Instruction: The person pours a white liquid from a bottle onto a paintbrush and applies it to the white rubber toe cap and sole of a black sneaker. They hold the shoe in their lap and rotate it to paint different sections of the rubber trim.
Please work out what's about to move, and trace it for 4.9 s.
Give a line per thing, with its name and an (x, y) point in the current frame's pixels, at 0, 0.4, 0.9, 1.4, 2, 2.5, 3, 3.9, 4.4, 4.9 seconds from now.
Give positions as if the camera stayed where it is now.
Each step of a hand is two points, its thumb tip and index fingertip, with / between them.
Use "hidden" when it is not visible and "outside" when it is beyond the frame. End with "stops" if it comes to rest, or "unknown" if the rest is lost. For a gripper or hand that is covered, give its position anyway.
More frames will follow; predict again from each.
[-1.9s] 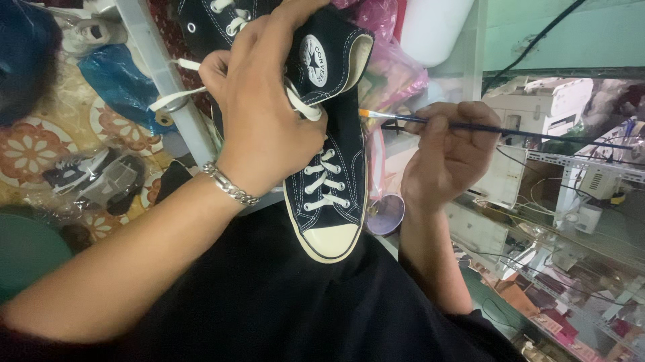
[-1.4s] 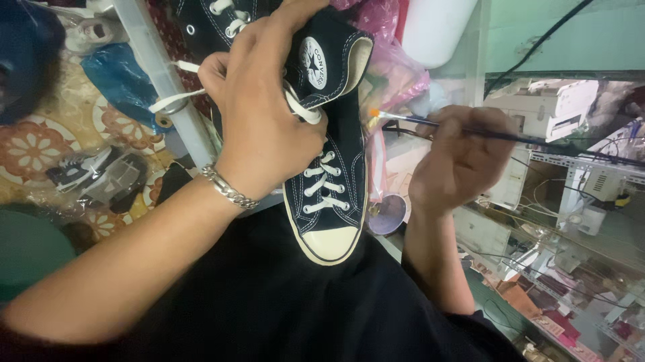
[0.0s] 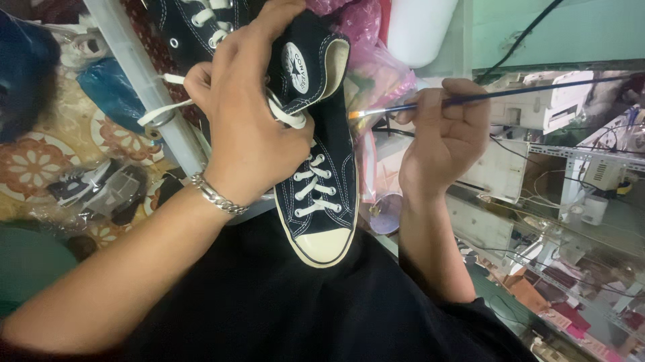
black high-top sneaker: (324, 146) (324, 146) (325, 143) (330, 140) (324, 127) (331, 134) stops
thin blue paintbrush: (479, 97) (477, 93) (514, 98) (505, 111) (526, 105) (475, 108) (481, 120) (480, 124) (477, 125) (479, 148)
left hand: (295, 127)/(302, 15) (295, 127)/(302, 16) (293, 123)/(299, 5) (328, 119)/(297, 4) (324, 81)/outside (333, 121)/(297, 0) (321, 124)/(305, 3) (322, 125)/(302, 2) stops
right hand: (432, 89)/(445, 88) (426, 87)/(440, 85) (497, 78)/(509, 83) (472, 66)/(480, 69) (506, 75)/(527, 79) (432, 106)/(456, 88) (425, 112)/(446, 103) (427, 112)/(442, 108) (422, 112)/(436, 108) (421, 129)/(439, 127)

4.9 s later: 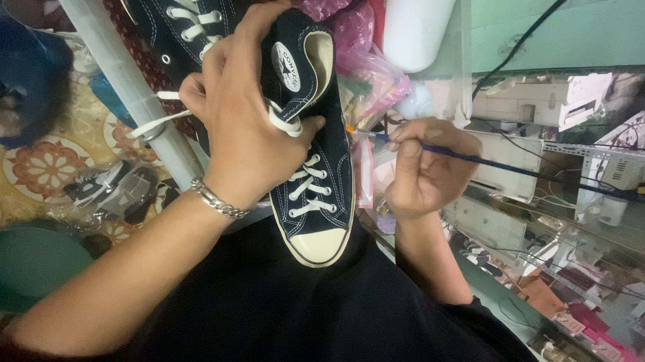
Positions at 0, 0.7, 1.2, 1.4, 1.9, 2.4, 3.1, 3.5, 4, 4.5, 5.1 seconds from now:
thin blue paintbrush: (474, 159) (473, 140) (477, 161) (471, 164) (473, 188) (420, 72) (409, 65) (420, 75) (418, 69) (489, 157) (482, 203)
right hand: (414, 139)/(433, 137) (414, 118)/(430, 118) (410, 135)/(434, 138) (400, 132)/(422, 133) (402, 148)/(424, 155) (365, 115)/(391, 114) (357, 122)/(390, 116) (365, 136)/(396, 128) (358, 125)/(393, 127) (536, 154)/(481, 146) (403, 162)/(427, 165)

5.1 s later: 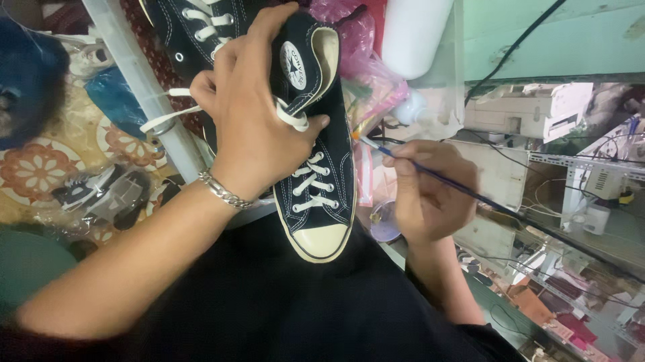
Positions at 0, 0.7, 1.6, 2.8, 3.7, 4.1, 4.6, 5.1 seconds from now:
black high-top sneaker: (324, 142) (323, 142) (324, 141) (325, 142) (299, 126) (295, 122) (302, 121) (307, 124)
thin blue paintbrush: (474, 194) (470, 209) (469, 219) hidden (379, 140) (325, 174) (414, 100) (477, 121)
left hand: (324, 131)/(296, 14) (323, 128)/(295, 14) (325, 130)/(295, 12) (325, 116)/(282, 3) (268, 68)/(227, 102) (261, 62)/(220, 78) (270, 64)/(229, 94) (278, 68)/(235, 105)
right hand: (400, 157)/(422, 159) (397, 152)/(405, 164) (412, 177)/(422, 190) (400, 166)/(407, 194) (370, 151)/(395, 170) (357, 174)/(365, 175) (383, 127)/(408, 151) (396, 165)/(392, 166)

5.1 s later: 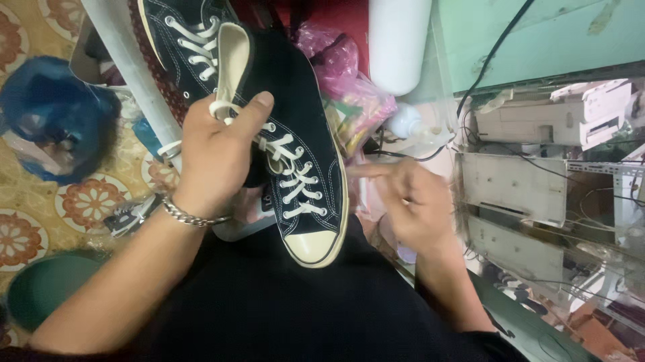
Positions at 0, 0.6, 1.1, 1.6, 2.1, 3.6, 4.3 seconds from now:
black high-top sneaker: (292, 143) (388, 176) (449, 312) (382, 259) (277, 219) (343, 236) (297, 247)
thin blue paintbrush: (448, 128) (531, 147) (609, 353) (524, 317) hidden outside (373, 182)
left hand: (265, 97)/(228, 130) (409, 139)/(365, 153) outside outside outside (297, 220)/(296, 88) (241, 214)/(231, 138)
right hand: (379, 175)/(376, 176) (460, 181)/(493, 160) (584, 339)/(527, 288) (469, 295)/(473, 278) (396, 217)/(398, 188) (368, 319)/(375, 316) (356, 213)/(361, 182)

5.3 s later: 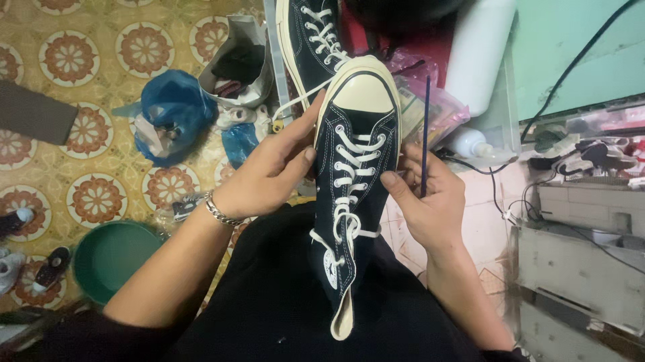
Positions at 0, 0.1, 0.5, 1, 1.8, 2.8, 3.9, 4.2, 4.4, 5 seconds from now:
black high-top sneaker: (353, 186) (349, 186) (318, 177) (274, 176) (337, 170) (412, 157) (414, 141) (406, 148) (397, 154) (396, 148)
thin blue paintbrush: (425, 151) (420, 152) (407, 144) (355, 153) (407, 90) outside (574, 120) (578, 125) (571, 133) (519, 129)
left hand: (311, 151)/(327, 94) (304, 152)/(325, 92) (298, 150)/(300, 85) (290, 132)/(269, 74) (362, 114)/(349, 67) (428, 96)/(432, 62) (431, 77)/(427, 78) (418, 82)/(416, 78) (414, 85)/(408, 88) (413, 81)/(411, 86)
right hand: (388, 176)/(404, 148) (383, 175)/(397, 148) (366, 166)/(377, 147) (324, 163)/(329, 140) (397, 132)/(393, 110) outside/(629, 141) (528, 98)/(537, 100) (558, 108)/(564, 117) (560, 119)/(561, 128) (480, 106)/(500, 110)

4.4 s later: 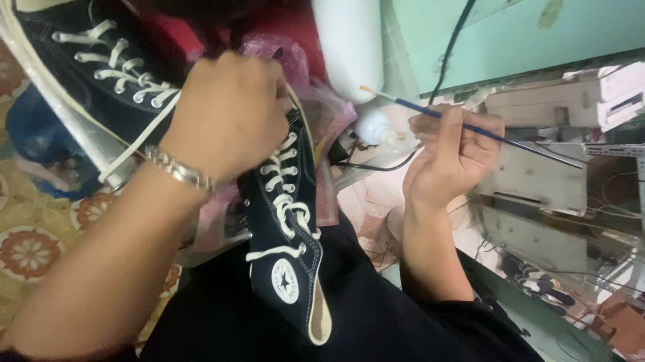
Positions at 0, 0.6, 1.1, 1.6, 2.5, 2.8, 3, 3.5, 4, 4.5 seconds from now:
black high-top sneaker: (282, 196) (280, 187) (280, 188) (279, 187) (279, 191) (281, 188) (280, 189) (278, 189) (281, 185) (281, 183)
thin blue paintbrush: (469, 128) (402, 153) (392, 167) (395, 164) (442, 127) (429, 130) (441, 138) (465, 126) (405, 145) (403, 165)
left hand: (276, 103)/(273, 105) (274, 96)/(276, 99) (277, 96)/(276, 102) (279, 95)/(277, 101) (284, 97)/(279, 93) (274, 95)/(276, 94) (271, 93)/(276, 94) (270, 90)/(250, 97) (278, 86)/(256, 92) (282, 90)/(258, 92)
right hand: (453, 113)/(458, 119) (353, 128)/(374, 133) (355, 139)/(371, 146) (363, 135)/(378, 144) (415, 99)/(427, 106) (392, 93)/(396, 101) (408, 100)/(411, 109) (433, 99)/(445, 109) (361, 125)/(380, 132) (356, 134)/(366, 142)

